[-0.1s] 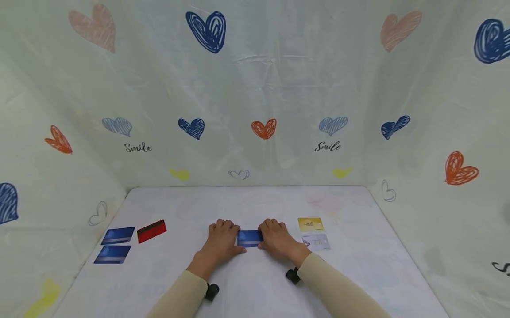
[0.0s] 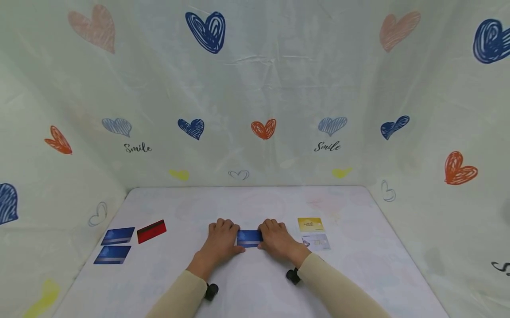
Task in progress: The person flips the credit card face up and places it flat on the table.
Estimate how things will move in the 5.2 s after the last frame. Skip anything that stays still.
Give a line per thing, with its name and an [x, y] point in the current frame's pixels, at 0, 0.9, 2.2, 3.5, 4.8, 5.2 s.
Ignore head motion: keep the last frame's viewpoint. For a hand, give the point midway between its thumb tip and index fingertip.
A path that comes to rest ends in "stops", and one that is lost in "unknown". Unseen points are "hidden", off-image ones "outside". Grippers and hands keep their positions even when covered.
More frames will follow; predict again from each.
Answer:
blue credit card: [250, 238] [250, 231] [246, 229] [250, 229] [257, 229] [257, 229]
left hand: [239, 242] [240, 233] [244, 235] [240, 231] [246, 232] [245, 232]
right hand: [255, 241] [254, 236] [245, 235] [254, 231] [261, 230] [262, 230]

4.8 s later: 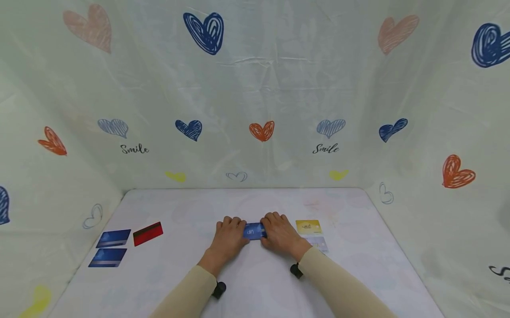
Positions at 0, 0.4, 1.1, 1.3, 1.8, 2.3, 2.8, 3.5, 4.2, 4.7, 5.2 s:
blue credit card: [255, 231] [255, 231] [258, 231] [263, 230] [269, 228] stops
red credit card: [147, 234] [147, 234] [147, 234] [147, 234] [147, 234] [147, 234] [147, 234] [147, 234] [146, 232] [151, 233] [176, 234]
left hand: [244, 235] [243, 234] [253, 252] [259, 251] [266, 251] [270, 253] [271, 254] [266, 252] [164, 237] [154, 245] [176, 248]
right hand: [259, 232] [259, 232] [262, 247] [267, 245] [271, 242] stops

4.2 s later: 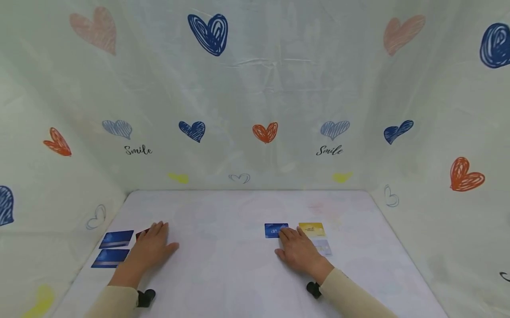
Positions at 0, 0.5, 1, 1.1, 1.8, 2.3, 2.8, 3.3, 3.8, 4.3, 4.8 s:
red credit card: [148, 233] [153, 234] [178, 235] [184, 236] [227, 245] [236, 248] [245, 251] stops
left hand: [167, 238] [156, 246] [179, 250] [184, 251] [227, 263] [238, 268] [248, 271] [237, 256] [236, 256] [236, 258] [234, 254]
right hand: [276, 244] [276, 244] [276, 245] [276, 245] [275, 244] [275, 243] [257, 252] [252, 257] stops

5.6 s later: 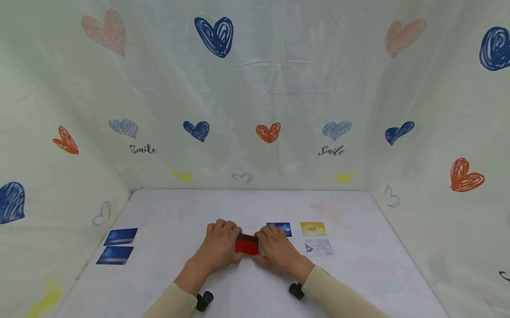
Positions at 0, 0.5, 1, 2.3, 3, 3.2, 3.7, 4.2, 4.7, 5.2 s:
red credit card: [247, 245] [248, 244] [248, 242] [253, 248] [268, 248] [273, 247] [282, 249] stops
left hand: [237, 245] [240, 246] [245, 246] [244, 252] [256, 251] [261, 251] [270, 253] [270, 253] [276, 270] unknown
right hand: [251, 249] [249, 248] [247, 247] [255, 250] [272, 250] [278, 249] [287, 251] [288, 251] [290, 263] [288, 267]

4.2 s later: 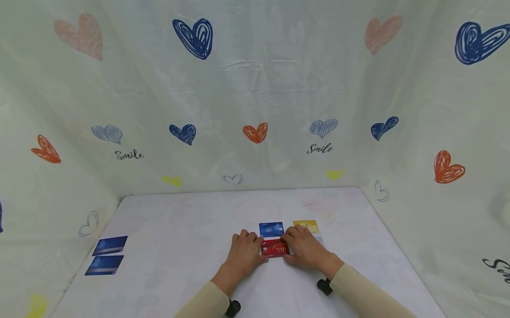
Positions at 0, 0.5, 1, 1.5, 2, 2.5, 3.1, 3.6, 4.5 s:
blue credit card: [110, 246] [110, 246] [110, 246] [110, 246] [110, 246] [110, 246] [110, 246] [109, 244] [186, 236]
left hand: [263, 253] [269, 270] unknown
right hand: [280, 251] [282, 263] [281, 267] [281, 267] [280, 267] [277, 265] stops

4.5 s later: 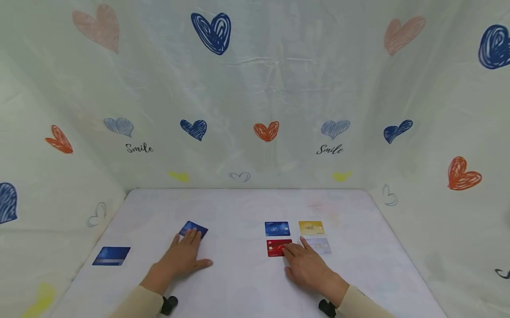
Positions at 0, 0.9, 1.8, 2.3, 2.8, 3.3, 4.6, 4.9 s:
blue credit card: [193, 231] [227, 243] [232, 246] [235, 248] [235, 249] [235, 250] [229, 245] [232, 243]
left hand: [201, 251] [241, 271] [228, 269] [225, 260] [223, 253] [223, 254] [218, 248] [222, 244]
right hand: [282, 265] [252, 243] [241, 254] [243, 255] [240, 251] [239, 251] [233, 248] [236, 246]

